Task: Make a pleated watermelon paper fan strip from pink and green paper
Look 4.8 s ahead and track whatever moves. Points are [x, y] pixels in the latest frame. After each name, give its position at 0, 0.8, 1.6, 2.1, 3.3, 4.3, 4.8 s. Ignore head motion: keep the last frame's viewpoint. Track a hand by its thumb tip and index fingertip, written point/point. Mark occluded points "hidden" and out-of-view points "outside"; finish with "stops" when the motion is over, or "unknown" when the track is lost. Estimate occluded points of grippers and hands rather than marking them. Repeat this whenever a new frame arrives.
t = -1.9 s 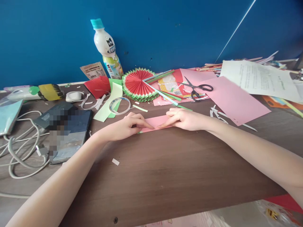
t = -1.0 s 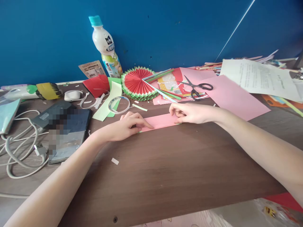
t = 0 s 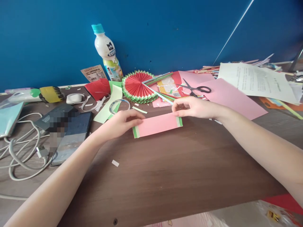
left hand: [143, 120]/[144, 122] [143, 124]/[143, 129] [145, 125]/[147, 126] [144, 124]/[147, 126] [147, 124]/[150, 127] [139, 126]/[144, 132] [134, 129]/[147, 130]
right hand: [173, 115]/[175, 115] [172, 121]/[174, 122] [167, 122]/[165, 123] [166, 120]/[163, 124] [164, 121]/[161, 124] [169, 120]/[162, 126] [173, 118]/[161, 126]

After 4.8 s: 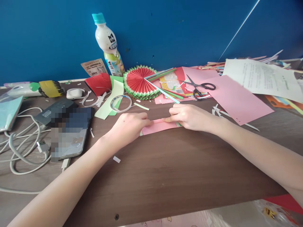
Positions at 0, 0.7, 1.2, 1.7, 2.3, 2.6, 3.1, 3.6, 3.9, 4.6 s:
pink paper with green edges: [160, 126] [159, 126] [159, 124] [157, 115] stops
left hand: [136, 125]/[149, 127] [142, 123]/[145, 124] [141, 124]/[145, 124] [137, 123]/[145, 119] [145, 122]/[148, 121] [148, 118]/[149, 120] [147, 118]/[148, 121] [146, 119]/[149, 121] [147, 118]/[156, 119] [143, 119]/[153, 121]
right hand: [176, 115]/[163, 123] [173, 117]/[170, 118] [176, 118]/[174, 118] [175, 111]/[169, 116] [167, 119]/[162, 120] [166, 117]/[161, 117] [164, 115]/[162, 117] [164, 115]/[163, 117] [164, 115]/[158, 119] [169, 115]/[162, 120]

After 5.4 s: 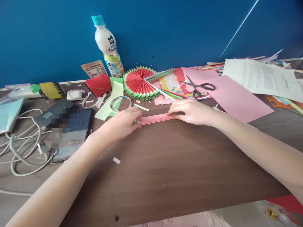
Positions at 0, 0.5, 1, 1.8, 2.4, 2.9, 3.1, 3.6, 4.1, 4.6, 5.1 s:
pink paper with green edges: [156, 119] [156, 118] [157, 123] [158, 124] [158, 126] [158, 125] stops
left hand: [139, 124]/[138, 124] [138, 117]/[140, 120] [142, 121]/[143, 123] [147, 121]/[149, 123] [148, 123]/[151, 125] [152, 124]/[155, 125] [151, 124]/[155, 123] [153, 124]/[153, 126] [151, 122]/[153, 125] [154, 125]/[153, 128] [150, 125]/[154, 128]
right hand: [172, 115]/[168, 119] [171, 115]/[166, 115] [172, 116]/[170, 121] [169, 120]/[167, 122] [164, 121]/[163, 124] [164, 122]/[159, 126] [164, 122]/[158, 125] [163, 122]/[159, 124] [165, 121]/[159, 122] [169, 121]/[160, 123] [173, 119]/[162, 124]

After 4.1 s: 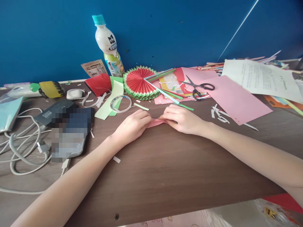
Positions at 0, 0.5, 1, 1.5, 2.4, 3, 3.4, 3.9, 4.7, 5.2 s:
left hand: [151, 122]/[153, 124] [154, 124]/[153, 127] [150, 124]/[154, 127] [147, 122]/[151, 125] [144, 121]/[148, 124] [135, 119]/[139, 125] [129, 121]/[140, 124] [130, 123]/[137, 128] [136, 122]/[140, 128] [140, 125]/[142, 124]
right hand: [164, 120]/[159, 122] [169, 120]/[160, 122] [172, 119]/[162, 124] [175, 116]/[166, 120] [176, 117]/[174, 124] [176, 118]/[172, 123] [176, 118]/[170, 123] stops

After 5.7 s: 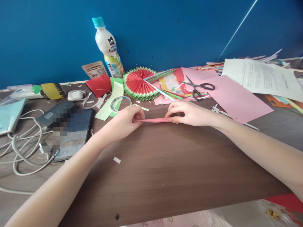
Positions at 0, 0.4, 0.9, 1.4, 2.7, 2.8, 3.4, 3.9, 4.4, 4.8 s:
pink paper with green edges: [156, 120] [158, 121] [158, 119] [161, 125] [158, 124] [158, 123] stops
left hand: [140, 121]/[141, 122] [145, 120]/[146, 120] [153, 119]/[155, 117] [155, 123]/[156, 122] [151, 124]/[152, 127] [149, 123]/[152, 125] [146, 120]/[148, 123] [146, 121]/[148, 124] stops
right hand: [169, 120]/[166, 121] [162, 130]/[160, 122] [165, 121]/[160, 124] [167, 125]/[165, 131] [166, 123]/[161, 126] [166, 119]/[162, 123] [166, 118]/[166, 120] stops

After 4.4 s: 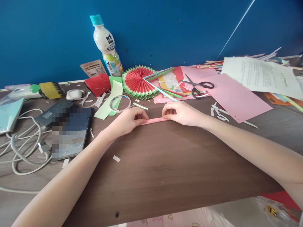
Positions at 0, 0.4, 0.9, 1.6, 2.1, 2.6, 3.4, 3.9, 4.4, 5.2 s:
pink paper with green edges: [155, 120] [155, 120] [156, 120] [156, 121] [154, 121] [153, 121] [149, 111] [146, 108] [149, 106] [151, 105]
left hand: [146, 121]/[147, 123] [147, 121]/[146, 123] [145, 121]/[146, 122] [144, 122]/[143, 123] [139, 125]/[140, 123] [136, 125]/[135, 124] [136, 113]/[138, 115] [133, 108]/[135, 102] [137, 106]/[138, 102] [141, 110]/[139, 90]
right hand: [165, 117]/[166, 119] [165, 117]/[166, 118] [168, 117]/[168, 117] [167, 117]/[173, 115] [167, 117]/[174, 115] [167, 117]/[176, 116] [224, 183]/[210, 171] unknown

